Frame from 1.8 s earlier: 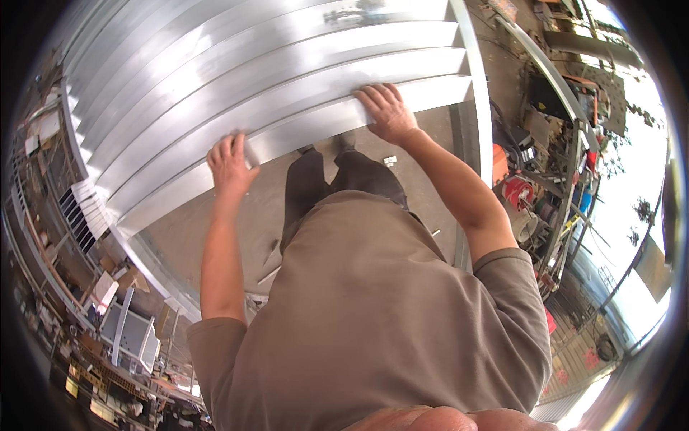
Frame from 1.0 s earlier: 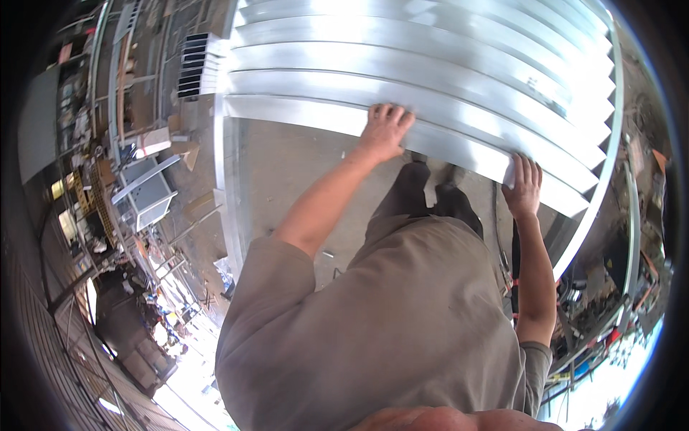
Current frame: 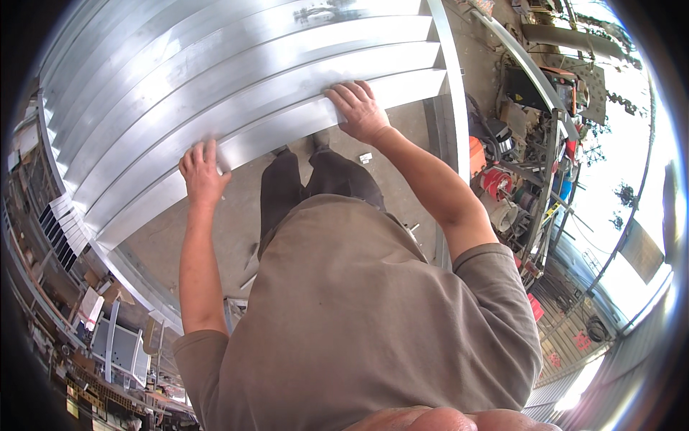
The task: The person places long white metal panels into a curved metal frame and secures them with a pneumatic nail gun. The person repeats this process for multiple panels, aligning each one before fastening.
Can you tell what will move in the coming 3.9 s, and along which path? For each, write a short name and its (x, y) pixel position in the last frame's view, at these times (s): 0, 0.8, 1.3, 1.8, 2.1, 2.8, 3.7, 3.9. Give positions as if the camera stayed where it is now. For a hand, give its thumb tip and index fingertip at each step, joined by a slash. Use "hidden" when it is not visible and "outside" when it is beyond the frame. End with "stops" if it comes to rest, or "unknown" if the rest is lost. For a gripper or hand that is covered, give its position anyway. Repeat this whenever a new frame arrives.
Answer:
gun tool with red-wrapped handle and black hose: hidden hidden hidden (469, 215) (461, 213) (575, 238) (501, 56) (478, 52)
left hand: (223, 173)/(212, 140) (224, 173)/(211, 139) (224, 173)/(211, 138) (213, 176)/(201, 142) (206, 179)/(194, 144) (210, 174)/(199, 142) (220, 175)/(211, 143) (221, 175)/(211, 143)
right hand: (342, 121)/(326, 90) (341, 123)/(325, 91) (344, 124)/(336, 92) (475, 191)/(474, 198) (453, 201)/(444, 204) (564, 231)/(562, 221) (499, 73)/(503, 74) (478, 71)/(489, 79)

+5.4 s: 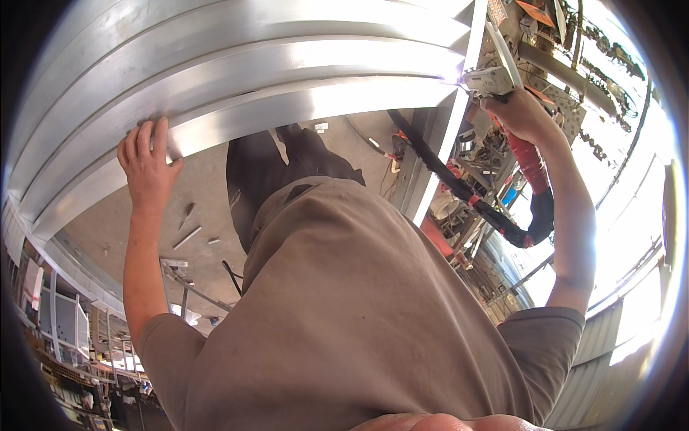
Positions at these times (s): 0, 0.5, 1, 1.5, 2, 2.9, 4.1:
long silver metal slat: (231, 121) (232, 121) (232, 121) (233, 110) (173, 96) stops
gun tool with red-wrapped handle and black hose: (491, 84) (493, 84) (503, 91) (522, 169) (435, 170) (437, 172) hidden
left hand: (170, 156)/(163, 120) (170, 157)/(163, 119) (170, 156)/(162, 119) (168, 155)/(157, 116) (206, 157)/(178, 129) (215, 105)/(187, 79) (208, 95)/(173, 90)
right hand: (487, 102)/(494, 110) (489, 103)/(497, 110) (497, 110)/(505, 118) (508, 170)/(507, 165) (428, 170)/(424, 170) (450, 168)/(449, 167) unknown

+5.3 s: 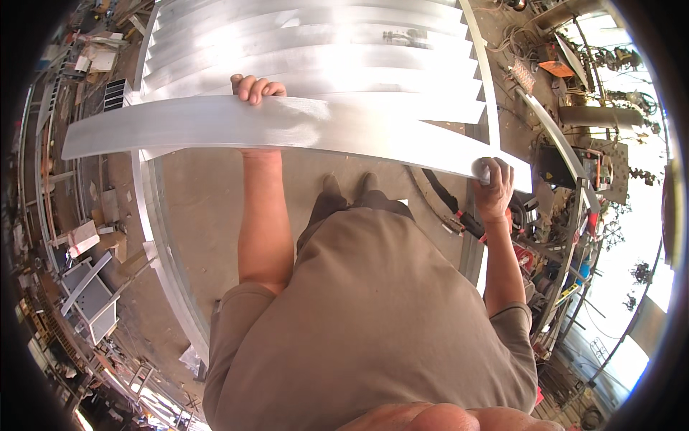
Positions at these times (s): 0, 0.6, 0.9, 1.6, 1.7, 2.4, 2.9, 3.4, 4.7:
long silver metal slat: (301, 123) (342, 157) (343, 156) (433, 120) (408, 135) (301, 146) (320, 140) (347, 137) (341, 134)
left hand: (224, 92)/(236, 79) (262, 114)/(262, 104) (252, 125)/(266, 107) (451, 85)/(400, 80) (419, 115)/(384, 112) (340, 145)/(320, 137) (320, 149)/(308, 132) (310, 151)/(302, 128) (312, 148)/(305, 125)
right hand: (478, 174)/(485, 159) (482, 172)/(491, 150) (480, 172)/(479, 147) (580, 140)/(544, 74) (575, 129)/(541, 91) (464, 157)/(459, 152) (446, 149)/(436, 146) (435, 141)/(427, 143) (436, 139)/(427, 142)

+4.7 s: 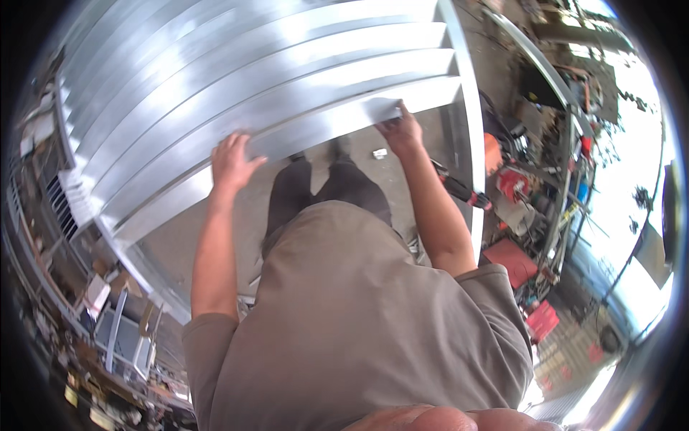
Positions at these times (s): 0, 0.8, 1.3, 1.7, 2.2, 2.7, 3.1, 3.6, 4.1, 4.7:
gun tool with red-wrapped handle and black hose: (487, 204) (487, 204) (487, 204) (487, 204) (476, 200) (529, 188) (596, 171) (491, 60) (455, 53) (442, 53)
long silver metal slat: (285, 140) (291, 135) (293, 134) (296, 136) (313, 127) (309, 129) (310, 130) (305, 133) (294, 137) (291, 139)
left hand: (261, 158)/(246, 136) (261, 158)/(256, 131) (261, 158)/(257, 131) (257, 159)/(252, 133) (243, 166)/(239, 136) (241, 166)/(235, 137) (248, 163)/(242, 136) (259, 161)/(254, 135) (265, 159)/(258, 133) (265, 158)/(259, 132)
right hand: (400, 103)/(391, 104) (401, 103)/(393, 104) (401, 104)/(392, 105) (487, 155)/(485, 152) (462, 185)/(456, 190) (520, 193)/(514, 191) (600, 186)/(580, 162) (500, 83)/(507, 89) (477, 74)/(491, 83) (469, 73)/(485, 82)

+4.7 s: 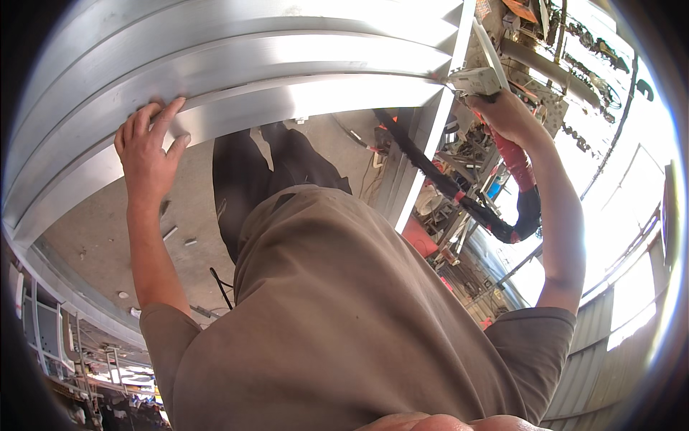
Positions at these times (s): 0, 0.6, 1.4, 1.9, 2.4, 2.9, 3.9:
gun tool with red-wrapped handle and black hose: (477, 83) (470, 77) (472, 79) (536, 145) (446, 176) (410, 174) hidden
left hand: (182, 136)/(179, 99) (179, 138)/(179, 101) (182, 137)/(180, 100) (179, 137)/(176, 98) (177, 141)/(156, 111) (235, 166)/(214, 146) outside
right hand: (471, 98)/(479, 111) (469, 94)/(475, 107) (472, 98)/(481, 110) (514, 145)/(512, 146) (430, 167)/(425, 167) (386, 169)/(384, 172) unknown

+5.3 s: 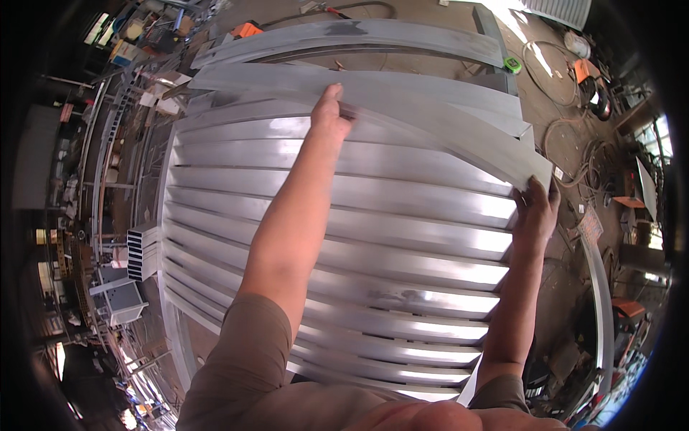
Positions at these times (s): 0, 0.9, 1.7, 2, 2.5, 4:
stack of silver metal slats: (377, 102) (242, 317) (262, 346) (284, 351) (296, 365) (296, 365)
left hand: (336, 81)/(339, 89) (313, 401)/(313, 383) (321, 366)/(325, 357) (321, 356)/(326, 357) (336, 315)/(322, 289) (341, 282)/(327, 254)
right hand: (536, 179)/(544, 173) (507, 381)/(527, 377) (480, 385)/(493, 376) (478, 374)/(490, 360) (531, 291)/(540, 268) (465, 37)/(458, 33)

